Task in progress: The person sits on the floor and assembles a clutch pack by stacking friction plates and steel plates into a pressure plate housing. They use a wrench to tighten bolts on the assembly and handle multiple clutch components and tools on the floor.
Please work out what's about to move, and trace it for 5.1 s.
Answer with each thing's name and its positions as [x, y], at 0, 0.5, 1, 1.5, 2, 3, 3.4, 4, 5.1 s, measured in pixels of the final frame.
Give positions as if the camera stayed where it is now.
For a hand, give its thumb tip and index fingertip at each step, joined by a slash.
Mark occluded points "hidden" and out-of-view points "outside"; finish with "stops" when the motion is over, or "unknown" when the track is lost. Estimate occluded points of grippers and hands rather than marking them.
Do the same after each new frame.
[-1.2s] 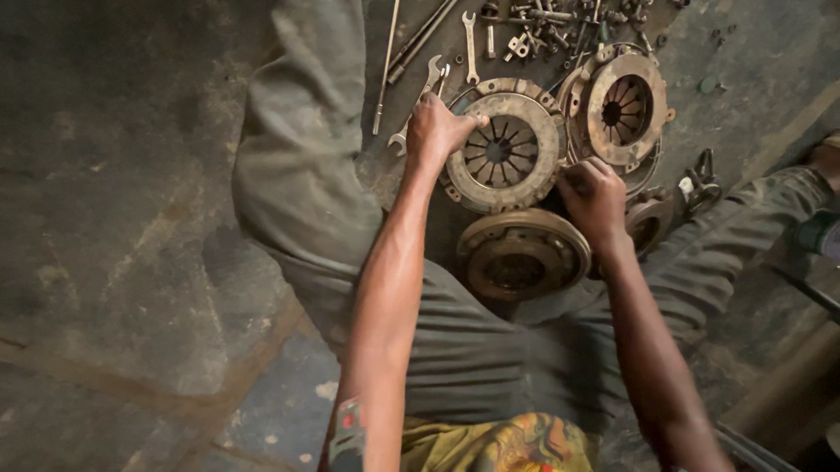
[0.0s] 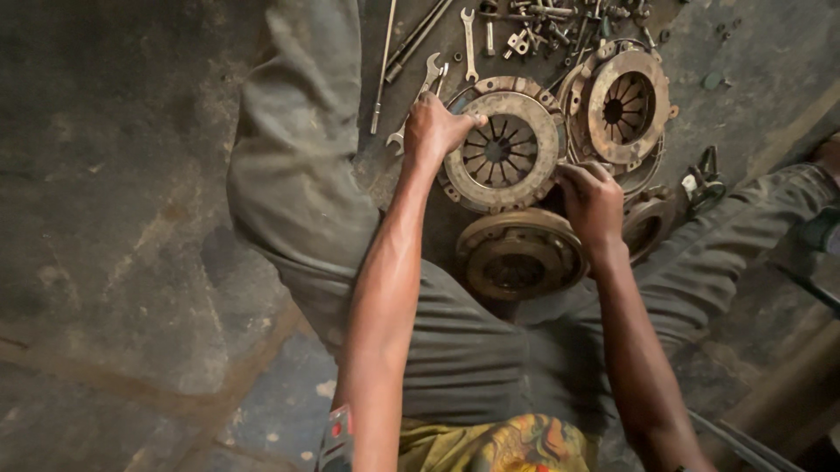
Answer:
right hand: [562, 177]/[562, 167] [561, 183]/[566, 169] [561, 182]/[564, 172] [559, 181]/[566, 169] [566, 178]/[563, 167] [577, 185]/[581, 174] [608, 238]/[614, 226] [625, 199]/[630, 186] [609, 174]/[618, 167]

